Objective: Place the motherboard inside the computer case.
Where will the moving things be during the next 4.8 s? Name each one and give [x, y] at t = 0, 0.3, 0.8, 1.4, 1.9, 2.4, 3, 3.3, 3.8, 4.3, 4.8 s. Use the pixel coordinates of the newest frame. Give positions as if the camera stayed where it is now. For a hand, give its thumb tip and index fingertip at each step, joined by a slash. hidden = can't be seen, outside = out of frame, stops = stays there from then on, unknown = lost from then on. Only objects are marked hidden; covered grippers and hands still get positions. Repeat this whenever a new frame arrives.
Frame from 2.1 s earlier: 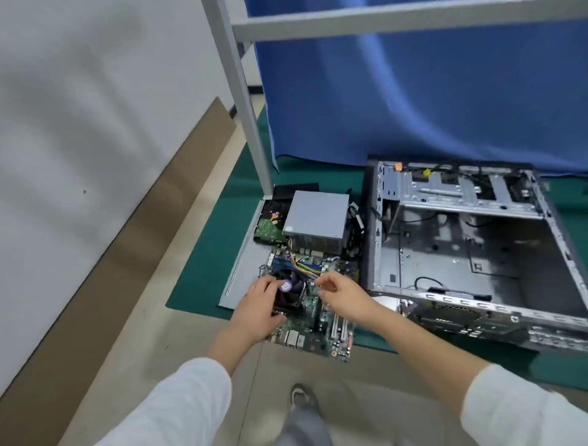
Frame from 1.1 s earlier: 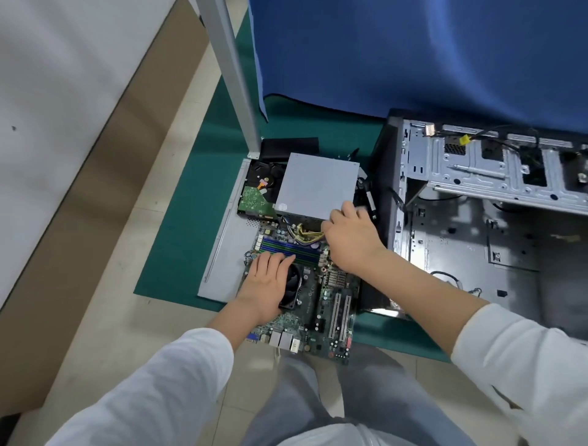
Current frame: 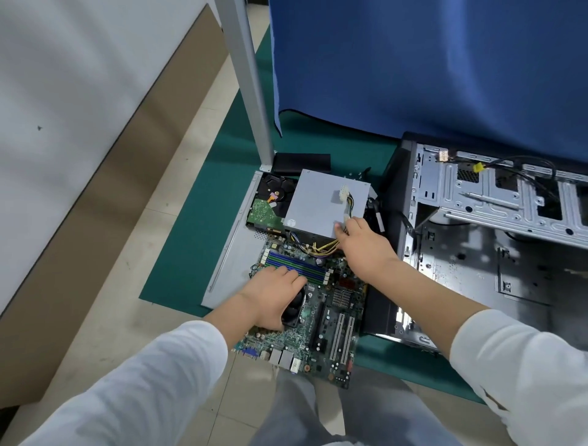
green motherboard with CPU fan: [303, 309] [290, 309] [243, 313] [231, 281] [327, 265] [414, 263] [550, 340] outside [535, 337] [529, 324] [509, 303]
yellow and black power supply cable: [331, 246] [331, 245] [330, 245] [338, 244] hidden hidden hidden [317, 272] stops
left hand: [290, 325]/[302, 278] [275, 327]/[285, 275] [239, 330]/[252, 270] [227, 301]/[239, 223] [325, 288]/[312, 198] [423, 266]/[400, 190] [566, 307]/[512, 265] outside/[572, 276] [538, 317]/[510, 262] [526, 305]/[483, 250] [500, 295]/[468, 247]
right hand: [358, 253]/[339, 217] [355, 250]/[339, 217] [349, 246]/[340, 217] [353, 234]/[341, 228] [360, 229]/[343, 181] [400, 268]/[386, 195] [534, 321]/[504, 259] outside/[553, 266] [523, 326]/[505, 282] [518, 315]/[511, 264] [498, 308]/[499, 264]

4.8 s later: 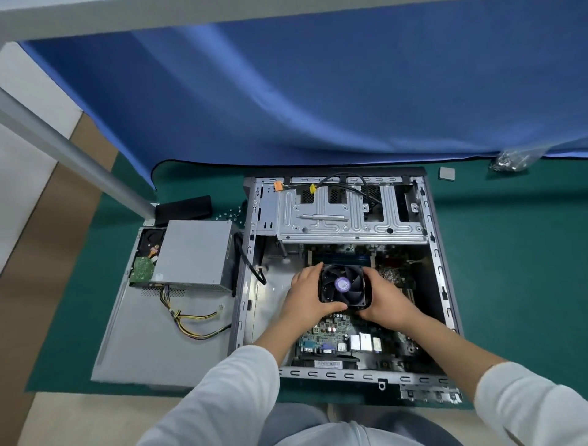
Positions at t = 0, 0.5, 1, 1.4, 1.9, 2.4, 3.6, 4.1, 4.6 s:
green motherboard with CPU fan: [358, 305] [356, 296] [355, 291] [353, 290] [351, 280] [351, 281] [354, 279] [351, 282] [354, 296]
black cable with white label: [312, 325] [312, 325] [312, 325] [312, 325] [312, 325] [312, 325] hidden [305, 328] [305, 338]
thin case fan wire: hidden hidden hidden hidden [355, 342] [355, 342] [343, 335] [325, 341] [326, 346]
left hand: [346, 301]/[322, 260] [324, 300]/[305, 265] [303, 324]/[299, 312] [293, 316]/[296, 316] [289, 307]/[295, 301] [293, 314]/[298, 310] [347, 309]/[331, 314] [318, 332]/[304, 330] [308, 336]/[306, 333]
right hand: [352, 312]/[352, 269] [354, 297]/[353, 265] [315, 286]/[361, 272] [316, 281]/[358, 274] [311, 263]/[355, 260] [316, 276]/[354, 264] [344, 342]/[337, 342] [359, 315]/[351, 296] [367, 332]/[352, 317]

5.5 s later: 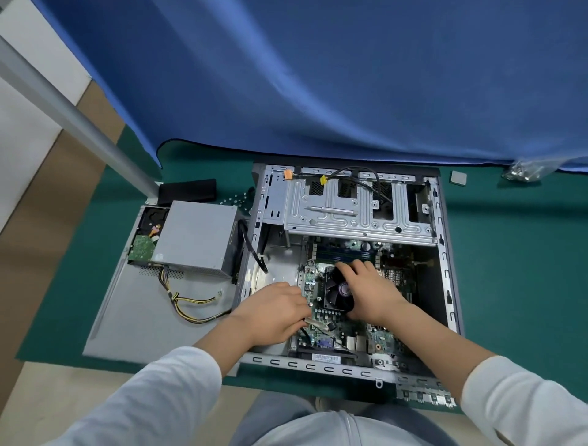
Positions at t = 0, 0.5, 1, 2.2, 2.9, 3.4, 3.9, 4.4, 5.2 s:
black cable with white label: [304, 324] [302, 308] stops
left hand: [308, 320]/[309, 314] [294, 300]/[281, 305] [285, 293]/[265, 301] [262, 269]/[262, 252] [245, 280]/[236, 245] stops
right hand: [346, 312]/[337, 259] [343, 312]/[334, 258] [337, 313]/[326, 258] [333, 318]/[325, 264] [337, 309]/[327, 253] [340, 307]/[325, 254] [336, 316]/[326, 252] [332, 311]/[323, 256] [338, 326]/[325, 272]

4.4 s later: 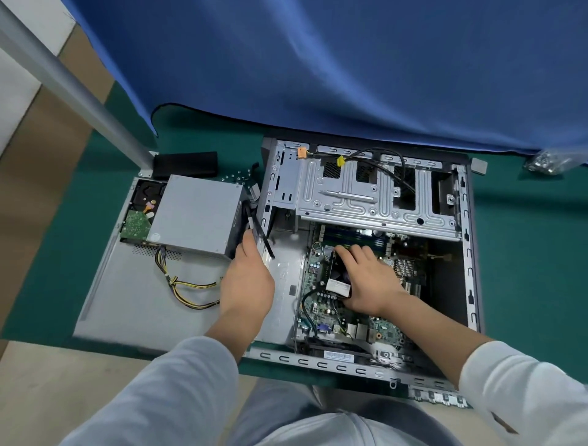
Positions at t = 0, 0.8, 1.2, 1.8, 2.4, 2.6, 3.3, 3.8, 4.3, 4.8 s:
green motherboard with CPU fan: [362, 287] [368, 297] [367, 298] [367, 298] [361, 298] [365, 297] stops
right hand: [341, 302]/[334, 244] [346, 318]/[336, 262] [350, 319]/[337, 261] [350, 317]/[337, 260] [347, 314]/[332, 260] [346, 315]/[335, 262] [354, 316]/[338, 262] [351, 313]/[336, 259] [349, 312]/[334, 258] [352, 317]/[337, 261]

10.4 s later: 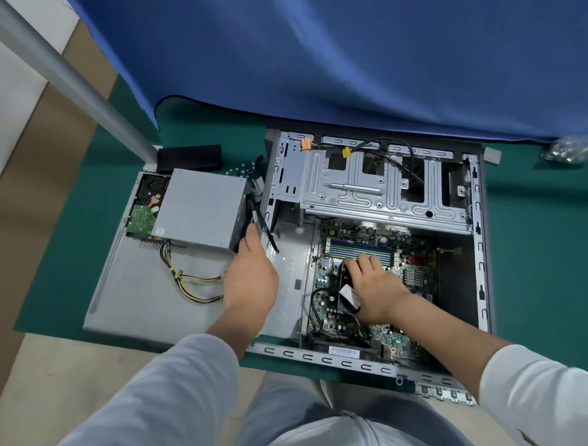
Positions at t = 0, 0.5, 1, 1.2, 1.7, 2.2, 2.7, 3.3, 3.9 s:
thin wire with brown connector: hidden [316, 259] [310, 253] [357, 245] [352, 253] stops
right hand: [353, 312]/[342, 258] [317, 259]/[319, 249] [319, 251]/[315, 256] [350, 246]/[357, 227] [354, 316]/[345, 256] [342, 314]/[341, 261] [339, 317]/[339, 260] [359, 315]/[339, 253] [352, 311]/[338, 254]

